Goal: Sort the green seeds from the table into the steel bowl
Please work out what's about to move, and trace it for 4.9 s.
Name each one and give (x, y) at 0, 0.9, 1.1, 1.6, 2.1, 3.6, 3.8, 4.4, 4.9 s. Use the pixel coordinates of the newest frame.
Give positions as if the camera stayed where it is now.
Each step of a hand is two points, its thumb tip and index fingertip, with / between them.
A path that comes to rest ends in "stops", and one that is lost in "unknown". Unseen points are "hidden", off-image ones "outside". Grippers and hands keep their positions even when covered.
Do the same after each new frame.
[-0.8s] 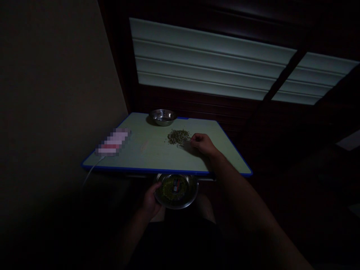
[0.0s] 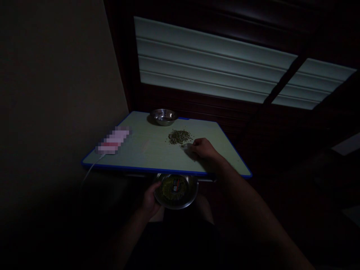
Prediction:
clear plastic scraper: (186, 147) (186, 146) (184, 146) (184, 145) (176, 148) (166, 145) (187, 137) (191, 140) (190, 140)
right hand: (191, 151)/(192, 150) (187, 148)/(189, 148) (187, 148)/(188, 148) (185, 148)/(186, 148) (179, 150)/(181, 151) (168, 144)/(171, 139) (188, 139)/(191, 138) (193, 140)/(193, 141) (193, 141)/(193, 142)

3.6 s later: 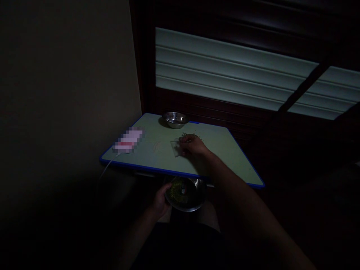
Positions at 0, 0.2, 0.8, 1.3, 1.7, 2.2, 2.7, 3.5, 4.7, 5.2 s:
clear plastic scraper: (177, 147) (197, 141) (201, 144) stops
right hand: (178, 146)/(182, 142) (199, 143)/(202, 142) (204, 144)/(203, 145) (203, 145)/(203, 146) (204, 145)/(204, 146) (205, 146)/(205, 147) (204, 146)/(204, 147) (204, 146)/(205, 147) (201, 148)/(202, 149) (205, 146)/(204, 147)

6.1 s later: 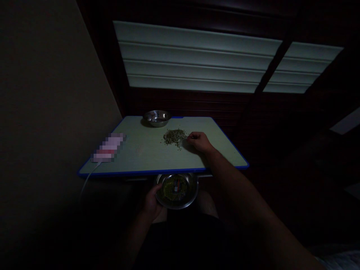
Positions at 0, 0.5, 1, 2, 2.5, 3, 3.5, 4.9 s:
clear plastic scraper: (183, 141) (184, 140) (184, 139) (182, 141) (180, 141) (179, 143) (176, 148) (172, 158)
right hand: (187, 140)/(188, 141) (187, 139)/(187, 141) (187, 139)/(188, 141) (184, 140)/(186, 142) (183, 141)/(184, 142) (181, 143)/(182, 143) (180, 148)/(181, 147) (174, 157)/(177, 154)

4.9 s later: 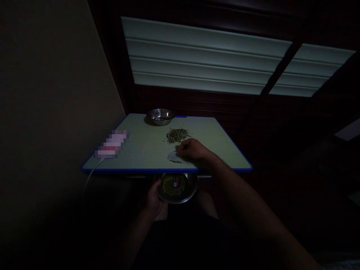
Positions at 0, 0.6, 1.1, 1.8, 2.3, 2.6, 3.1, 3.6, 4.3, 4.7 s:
clear plastic scraper: (175, 157) (171, 162) (171, 163) (173, 158) (191, 135) (195, 133) (195, 133) (192, 133) (190, 137) (193, 136)
right hand: (177, 156)/(179, 154) (174, 162)/(175, 159) (174, 162)/(175, 159) (177, 154)/(180, 152) (195, 137)/(195, 135) (199, 135)/(198, 135) (198, 134)/(197, 132) (194, 133)/(193, 132) (193, 139)/(192, 138) (197, 137)/(194, 134)

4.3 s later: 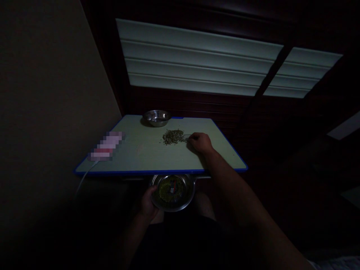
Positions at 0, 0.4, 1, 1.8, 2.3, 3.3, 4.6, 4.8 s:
clear plastic scraper: (186, 138) (189, 138) (193, 143) (184, 142) (181, 142) (180, 143) (176, 143) (173, 146)
right hand: (190, 140)/(189, 140) (193, 139)/(191, 136) (196, 141)/(195, 142) (187, 142)/(187, 144) (184, 142)/(184, 143) (183, 142)/(183, 144) (179, 143)/(178, 143) (176, 146)/(176, 146)

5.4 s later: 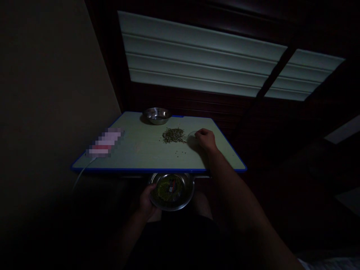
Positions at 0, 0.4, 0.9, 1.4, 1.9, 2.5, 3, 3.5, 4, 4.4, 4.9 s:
clear plastic scraper: (192, 137) (191, 141) (189, 141) (192, 137) (188, 138) (188, 140) (191, 140) (191, 140) (190, 142) (189, 143) (183, 145)
right hand: (196, 134)/(195, 136) (196, 139)/(195, 140) (192, 140)/(192, 142) (197, 136)/(195, 137) (193, 139)/(190, 138) (193, 139)/(191, 139) (196, 139)/(193, 139) (196, 138)/(193, 140) (195, 141)/(193, 143) (193, 142)/(192, 144) (186, 144)/(186, 145)

